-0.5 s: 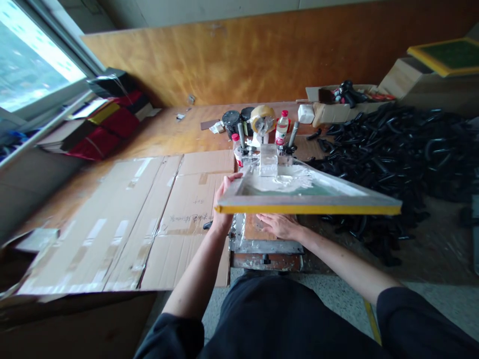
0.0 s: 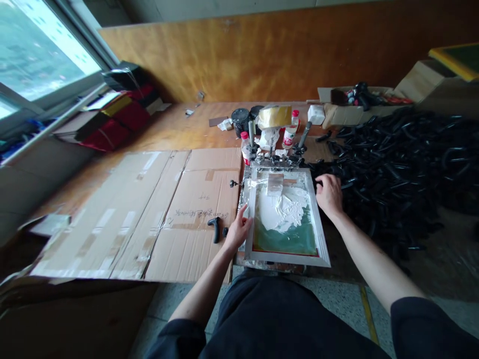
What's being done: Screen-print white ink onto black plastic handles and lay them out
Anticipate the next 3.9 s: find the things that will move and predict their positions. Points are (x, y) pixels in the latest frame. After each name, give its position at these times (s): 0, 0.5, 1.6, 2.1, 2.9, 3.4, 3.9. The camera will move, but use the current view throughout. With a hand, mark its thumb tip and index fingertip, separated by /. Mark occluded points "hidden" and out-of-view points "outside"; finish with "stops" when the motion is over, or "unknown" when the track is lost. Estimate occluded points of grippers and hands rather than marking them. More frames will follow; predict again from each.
screen-printing frame with yellow edge: (284, 215) (284, 215) (313, 170) (296, 167) (311, 160) (285, 216) (285, 215)
ink-covered squeegee: (275, 184) (276, 222) (282, 147) (282, 147) (282, 147) (282, 147) (276, 220)
black plastic handle: hidden hidden (278, 211) (215, 225) (212, 229) stops
left hand: (251, 218)/(247, 206) (252, 219)/(248, 209) (246, 177)/(255, 178) (224, 222)/(227, 234) (236, 160)/(251, 170) (253, 219)/(248, 208) (252, 219)/(248, 210)
right hand: (315, 186)/(310, 181) (282, 220)/(279, 225) (286, 210)/(291, 210) (326, 194)/(317, 194) (283, 214)/(271, 210) (292, 186)/(293, 171) (282, 220)/(280, 222)

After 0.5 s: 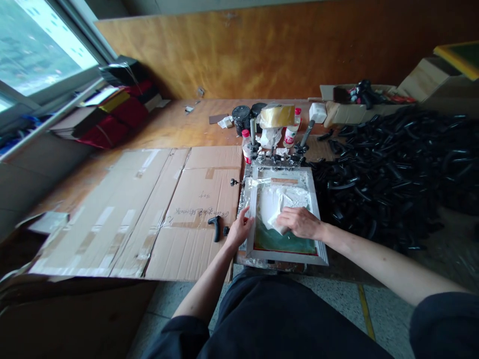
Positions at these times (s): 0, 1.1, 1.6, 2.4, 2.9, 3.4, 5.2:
screen-printing frame with yellow edge: (285, 214) (316, 170) (298, 167) (314, 159) (286, 215) (286, 215) (318, 160)
ink-covered squeegee: (278, 221) (285, 146) (285, 146) (285, 146) (285, 146) (279, 220) (281, 145)
black plastic handle: hidden (279, 211) (216, 225) (214, 228) stops
left hand: (253, 218)/(249, 208) (248, 177)/(257, 178) (225, 221)/(228, 233) (239, 159)/(253, 169) (255, 219)/(249, 207) (253, 218)/(249, 209) unknown
right hand: (284, 220)/(281, 225) (287, 210)/(293, 210) (328, 194)/(319, 193) (284, 213)/(272, 210) (294, 186)/(295, 171) (283, 220)/(281, 222) (332, 207)/(330, 201)

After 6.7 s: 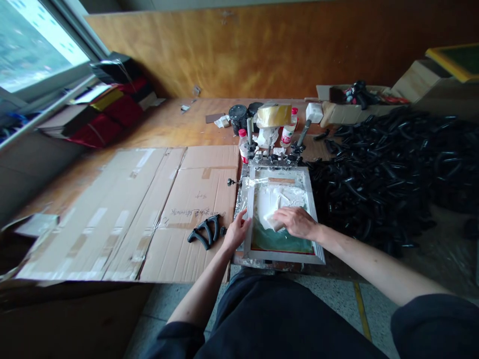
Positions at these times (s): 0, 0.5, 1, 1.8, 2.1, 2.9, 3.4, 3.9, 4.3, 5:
screen-printing frame with yellow edge: (282, 213) (283, 213) (318, 162) (311, 158) (311, 158) (290, 213) (282, 213) (283, 214) (297, 204) (317, 161)
ink-covered squeegee: (274, 219) (274, 207) hidden hidden hidden (279, 180) (272, 216) (273, 219) (281, 143) (281, 143)
black plastic handle: hidden hidden (277, 212) (218, 231) (196, 238) stops
black plastic handle: hidden hidden hidden hidden (315, 197) hidden hidden hidden hidden (230, 236)
left hand: (250, 218)/(247, 211) (250, 218)/(247, 208) (231, 163)/(247, 163) unknown
right hand: (282, 217)/(275, 219) (276, 212)/(270, 203) (298, 194)/(301, 196) (348, 188)/(351, 189) (315, 201)/(311, 197) (319, 186)/(314, 182) (281, 216)/(275, 217) (275, 219)/(270, 214) (318, 160)/(316, 160) (296, 206)/(292, 207)

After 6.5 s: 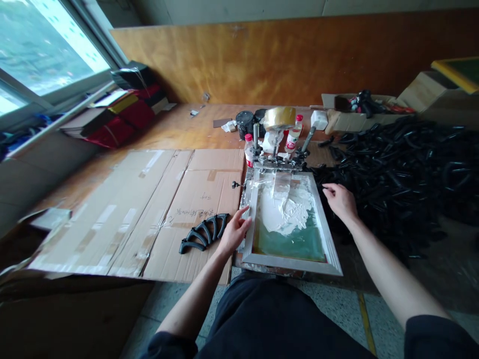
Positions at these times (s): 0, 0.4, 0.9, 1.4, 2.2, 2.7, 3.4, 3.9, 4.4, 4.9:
screen-printing frame with yellow edge: (288, 218) (284, 216) (284, 217) (298, 204) (301, 161) stops
ink-covered squeegee: (281, 185) (273, 210) (276, 230) (283, 155) stops
black plastic handle: (215, 226) (215, 226) (215, 226) (215, 226) (215, 226) (204, 216) (208, 212) (202, 156) (199, 152) (199, 152)
black plastic handle: (207, 230) (207, 230) (207, 230) (207, 230) (207, 230) (196, 217) (199, 210) (197, 155) (194, 152) (194, 152)
black plastic handle: (198, 236) (198, 236) (198, 236) (198, 236) (198, 236) (185, 218) (191, 209) (190, 154) stops
black plastic handle: (190, 245) (190, 245) (190, 245) (190, 245) (190, 245) (180, 220) (183, 210) (183, 154) stops
black plastic handle: hidden hidden hidden hidden (198, 256) (176, 227) (177, 217) (177, 158) stops
left hand: (251, 216)/(250, 208) (253, 221)/(250, 213) (253, 222)/(250, 214) (238, 186)/(252, 191) (201, 247)/(212, 251) (183, 224)/(185, 238) (199, 226)/(197, 215) (197, 163)/(195, 160) (193, 168)/(187, 162) (189, 202)/(183, 200)
right hand: (316, 191)/(315, 183) (281, 214)/(275, 213) (283, 227)/(274, 225) (322, 168)/(320, 169) (217, 247)/(220, 241) (197, 231)/(203, 225) (199, 226)/(199, 217) (211, 241)/(205, 227) unknown

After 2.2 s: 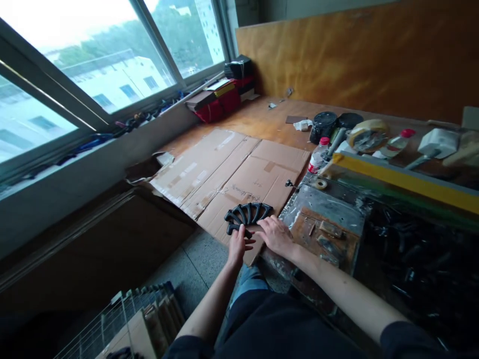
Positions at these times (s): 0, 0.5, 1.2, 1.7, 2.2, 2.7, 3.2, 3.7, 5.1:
screen-printing frame with yellow edge: (404, 182) (404, 182) (404, 182) (404, 182) (404, 182) (404, 182) (404, 182) (394, 206) (328, 242)
ink-covered squeegee: (368, 173) (368, 173) (368, 173) (368, 173) (368, 173) (368, 173) (368, 173) (368, 173) (330, 241)
black plastic handle: (260, 211) (252, 200) (255, 198) (267, 147) (266, 142) stops
black plastic handle: (252, 212) (246, 199) (250, 194) (263, 145) (261, 142) stops
black plastic handle: (244, 214) (238, 195) (244, 190) (258, 143) stops
black plastic handle: (236, 218) (233, 194) (237, 187) (252, 141) stops
black plastic handle: (237, 229) (227, 198) (231, 190) (246, 143) stops
black plastic handle: hidden hidden hidden hidden hidden hidden (380, 251) (324, 230) hidden
left hand: (244, 224)/(250, 233) (234, 198)/(231, 210) (245, 206)/(246, 197) (261, 152)/(260, 149) (256, 155)/(253, 149) (244, 183)/(240, 180) (254, 205)/(251, 200) (309, 164)/(312, 165) (301, 222)/(299, 214)
right hand: (257, 232)/(260, 228) (243, 209)/(248, 207) (246, 206)/(248, 199) (248, 223)/(247, 209) unknown

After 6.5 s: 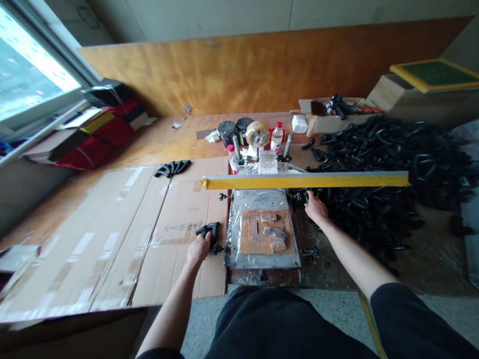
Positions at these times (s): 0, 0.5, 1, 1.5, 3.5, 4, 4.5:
screen-printing frame with yellow edge: (293, 179) (302, 174) (279, 226) (276, 224) (299, 180) (305, 178) (289, 214)
ink-covered squeegee: (268, 163) (268, 163) (268, 163) (260, 230) (269, 162) stops
black plastic handle: hidden (261, 222) hidden hidden hidden hidden (186, 246)
left hand: (209, 235)/(208, 239) (215, 178)/(232, 183) (236, 230)/(237, 222) (241, 234)/(239, 225) unknown
right hand: (308, 203)/(309, 193) (271, 229)/(260, 223) unknown

